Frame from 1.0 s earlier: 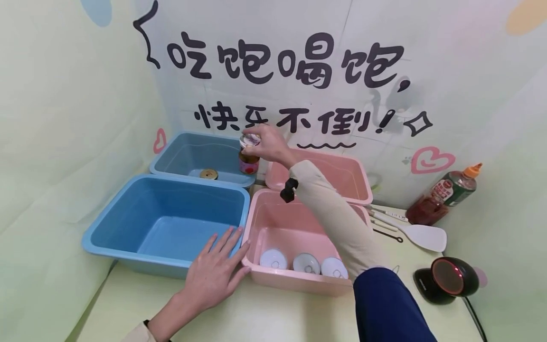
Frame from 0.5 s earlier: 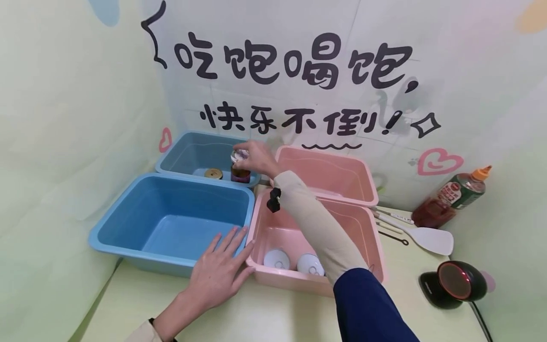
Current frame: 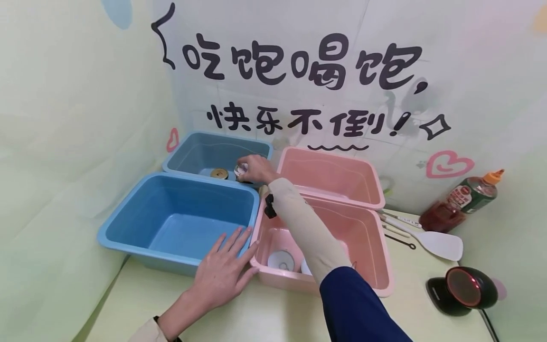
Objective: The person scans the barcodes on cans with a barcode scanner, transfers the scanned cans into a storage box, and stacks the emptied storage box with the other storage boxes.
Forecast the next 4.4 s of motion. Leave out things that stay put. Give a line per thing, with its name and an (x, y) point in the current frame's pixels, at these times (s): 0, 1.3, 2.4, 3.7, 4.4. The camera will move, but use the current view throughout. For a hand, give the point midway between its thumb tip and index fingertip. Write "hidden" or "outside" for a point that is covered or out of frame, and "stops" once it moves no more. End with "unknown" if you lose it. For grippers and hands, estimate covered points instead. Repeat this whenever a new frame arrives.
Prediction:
right hand: (238, 170) (241, 177) (239, 178) (243, 165) (270, 193)

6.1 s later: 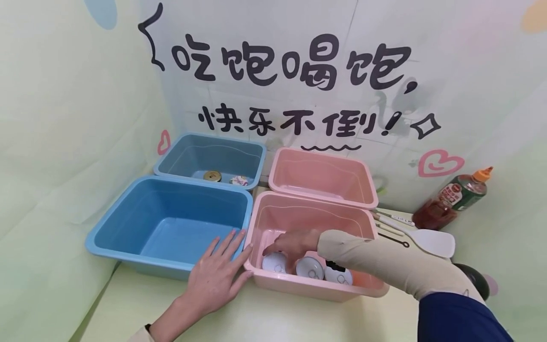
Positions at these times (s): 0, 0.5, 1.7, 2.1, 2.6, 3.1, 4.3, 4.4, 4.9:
green-label pull-tab can: (274, 263) (274, 263) (274, 261) (273, 260) (273, 258) (274, 253) (320, 229) (327, 228) (367, 223)
right hand: (276, 267) (273, 271) (273, 270) (268, 267) (269, 265) (267, 255) (321, 229) (329, 227) (371, 222)

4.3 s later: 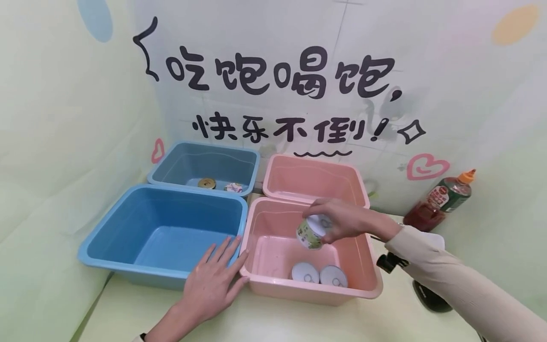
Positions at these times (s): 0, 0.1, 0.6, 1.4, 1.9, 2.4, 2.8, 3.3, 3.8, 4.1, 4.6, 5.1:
green-label pull-tab can: (313, 232) (319, 230) (358, 225) (413, 254) (421, 273) (421, 277) (417, 245) (392, 203) (351, 182) (334, 173) (317, 175) (319, 183)
right hand: (314, 232) (322, 230) (362, 223) (418, 258) (425, 278) (426, 283) (420, 247) (391, 201) (351, 179) (333, 170) (314, 172) (315, 179)

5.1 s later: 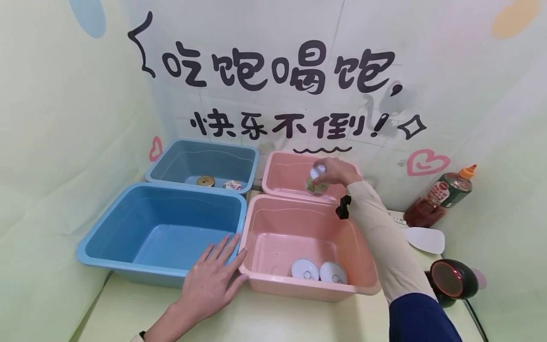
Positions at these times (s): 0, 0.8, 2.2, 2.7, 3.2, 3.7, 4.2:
green-label pull-tab can: (318, 181) (325, 189) (330, 195) (329, 195) hidden hidden hidden
right hand: (314, 177) (323, 190) (332, 199) (333, 199) (328, 190) (326, 179) (319, 178)

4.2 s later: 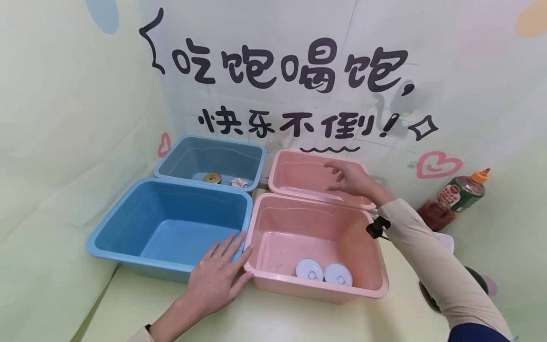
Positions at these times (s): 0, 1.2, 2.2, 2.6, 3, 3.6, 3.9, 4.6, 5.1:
right hand: (326, 178) (301, 241) (303, 273) (303, 272) (305, 269) (303, 262) (303, 262) (299, 273) (303, 270)

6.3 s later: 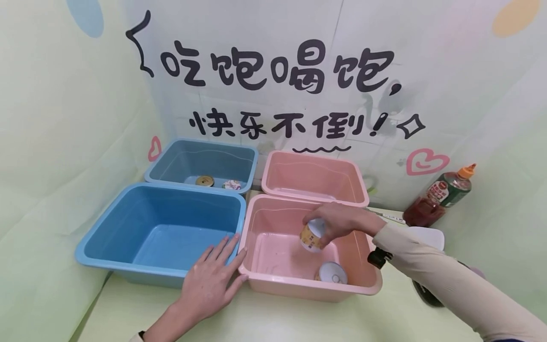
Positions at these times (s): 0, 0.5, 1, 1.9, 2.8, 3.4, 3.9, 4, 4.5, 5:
yellow-label pull-tab can: (315, 235) (336, 229) (372, 228) (421, 244) (423, 271) (424, 276) (423, 263) (425, 260) (416, 229) (391, 200)
right hand: (314, 239) (338, 230) (372, 227) (425, 247) (427, 276) (428, 282) (425, 267) (427, 263) (417, 226) (391, 196)

